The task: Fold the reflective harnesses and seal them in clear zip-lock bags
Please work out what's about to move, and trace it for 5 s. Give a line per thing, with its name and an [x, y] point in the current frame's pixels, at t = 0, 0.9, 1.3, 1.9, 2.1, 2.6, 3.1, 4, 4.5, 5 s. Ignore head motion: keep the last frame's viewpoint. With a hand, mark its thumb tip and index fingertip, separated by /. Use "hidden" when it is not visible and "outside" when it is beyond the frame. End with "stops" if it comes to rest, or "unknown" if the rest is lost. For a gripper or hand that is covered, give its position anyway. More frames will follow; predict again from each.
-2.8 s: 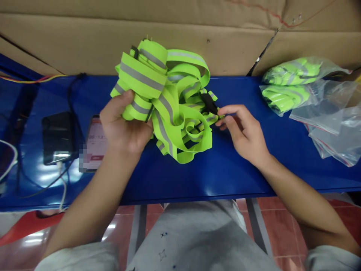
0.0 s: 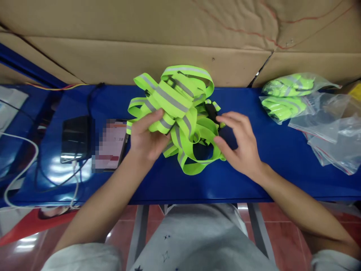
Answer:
neon green reflective harness: [172, 114] [193, 132] [199, 143] [204, 138] [208, 137] [205, 150] [206, 148] [191, 136] [201, 141] [204, 148]
left hand: [165, 109]/[168, 102] [196, 142]/[189, 111] [206, 158]/[199, 125] [200, 150]/[209, 127] [218, 160]/[223, 150] [194, 136]/[220, 146] [215, 162]/[216, 149] [200, 138]/[201, 120] [208, 149]/[203, 128] [209, 156]/[210, 130]
right hand: [215, 140]/[215, 120] [223, 141]/[228, 104] [209, 152]/[200, 140] [211, 146]/[210, 139] [211, 143]/[213, 126] [219, 147]/[201, 144] [207, 157]/[204, 134] [201, 170]/[194, 138] [304, 109]/[296, 106] [311, 130]/[309, 128]

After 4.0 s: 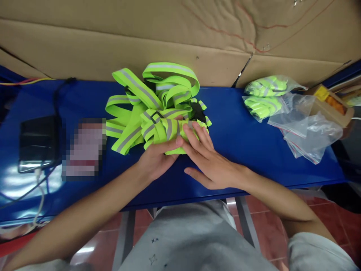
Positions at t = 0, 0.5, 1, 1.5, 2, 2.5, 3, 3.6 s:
neon green reflective harness: [176, 135] [185, 140] [189, 147] [197, 163] [195, 151] [184, 136] [179, 135] [188, 143]
clear zip-lock bag: [293, 113] [293, 113] [291, 113] [208, 126] [221, 114] [234, 126] [225, 133] [232, 129]
left hand: [185, 137]/[186, 119] [193, 148]/[188, 127] [194, 155]/[195, 129] [201, 183]/[209, 150] [199, 164]/[199, 140] [194, 146]/[187, 122] [180, 140]/[182, 117] [191, 149]/[190, 124]
right hand: [187, 169]/[178, 137] [279, 108]/[273, 106] [286, 127]/[284, 125] [203, 139]/[203, 140] [210, 131]/[211, 135] [215, 127]/[214, 130] [215, 126]/[216, 130] [213, 132]/[212, 135]

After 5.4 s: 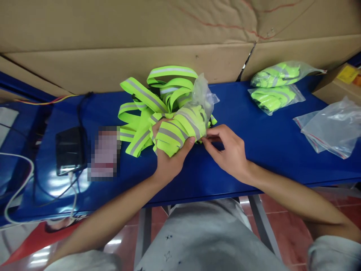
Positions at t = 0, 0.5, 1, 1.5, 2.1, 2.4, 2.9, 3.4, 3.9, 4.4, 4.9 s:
neon green reflective harness: [179, 129] [177, 125] [187, 129] [200, 133] [202, 129] [203, 122] [200, 142] [200, 180] [196, 163] [195, 156] [196, 162]
clear zip-lock bag: [200, 102] [196, 104] [211, 121] [212, 119] [201, 108] [200, 114] [201, 148] [201, 172] [197, 158] [196, 149] [197, 153]
left hand: [197, 141]/[175, 125] [191, 133]/[172, 120] [200, 143]/[179, 121] [206, 155]/[193, 121] [196, 147]/[191, 129] [198, 150]/[205, 144] [202, 166]/[208, 153] [198, 158]/[202, 137] [198, 140]/[203, 136] [177, 120]/[195, 121] [195, 138]/[196, 124]
right hand: [205, 138]/[207, 136] [201, 146]/[205, 145] [199, 149]/[208, 156] [211, 136]/[210, 131] [199, 154]/[210, 129] [206, 140]/[219, 123] [208, 160]/[230, 156] [211, 152]/[218, 144] [211, 139]/[219, 143] [217, 128]/[225, 134] [216, 132]/[219, 135]

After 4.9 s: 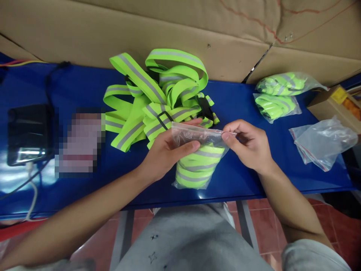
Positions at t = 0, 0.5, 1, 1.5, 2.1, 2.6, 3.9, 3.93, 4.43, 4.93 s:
neon green reflective harness: [197, 166] [200, 172] [201, 175] [202, 175] [204, 180] [203, 185] [203, 179] [203, 179] [203, 182] [211, 177]
clear zip-lock bag: [199, 156] [201, 162] [202, 167] [203, 166] [204, 171] [203, 177] [204, 172] [204, 171] [204, 174] [212, 172]
left hand: [200, 140]/[202, 123] [205, 150]/[209, 137] [206, 148]/[210, 139] [201, 138]/[210, 139] [212, 158]/[215, 146] [213, 163]/[218, 151] [200, 142]/[204, 147] [199, 141]/[204, 146] [200, 140]/[204, 143] [202, 143]/[202, 135]
right hand: [222, 135]/[224, 139] [217, 144]/[222, 147] [214, 145]/[217, 148] [214, 147]/[219, 148] [213, 151]/[215, 152] [210, 154]/[213, 154] [215, 146]/[217, 147] [216, 145]/[218, 147] [216, 145]/[224, 147] [220, 144]/[221, 146]

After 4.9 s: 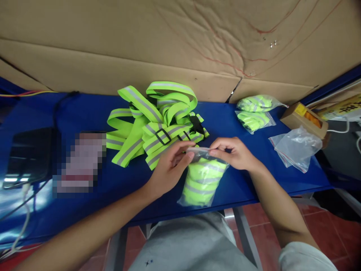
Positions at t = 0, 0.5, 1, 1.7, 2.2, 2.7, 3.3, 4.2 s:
neon green reflective harness: [203, 181] [232, 125] [236, 117] stops
clear zip-lock bag: [203, 177] [234, 122] [239, 115] stops
neon green reflective harness: [171, 135] [171, 135] [171, 135] [180, 135] [185, 142] [190, 147] [192, 148] [192, 151]
neon green reflective harness: [149, 111] [149, 111] [149, 111] [149, 111] [149, 111] [158, 115] [163, 114] [159, 119]
left hand: [194, 153]/[194, 147] [197, 160]/[198, 156] [197, 160]/[200, 163] [188, 156]/[190, 135] [188, 152]/[186, 136] [180, 145]/[179, 125] [173, 136]/[171, 120] [203, 174]/[201, 160]
right hand: [210, 153]/[211, 155] [257, 108]/[253, 113] [258, 107]/[256, 110] [281, 140]/[283, 131] [190, 166]/[190, 137] [211, 149]/[197, 141] [223, 134]/[220, 124] [208, 137]/[207, 122]

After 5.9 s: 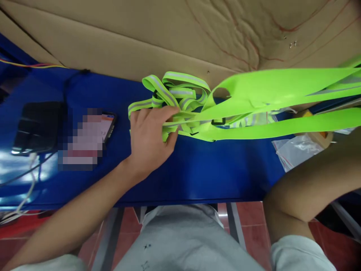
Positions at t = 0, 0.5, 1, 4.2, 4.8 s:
neon green reflective harness: [243, 109] [241, 116] [240, 123] hidden [215, 172]
left hand: [180, 129]/[182, 115] [205, 163]/[210, 160] [194, 145]/[194, 144] unknown

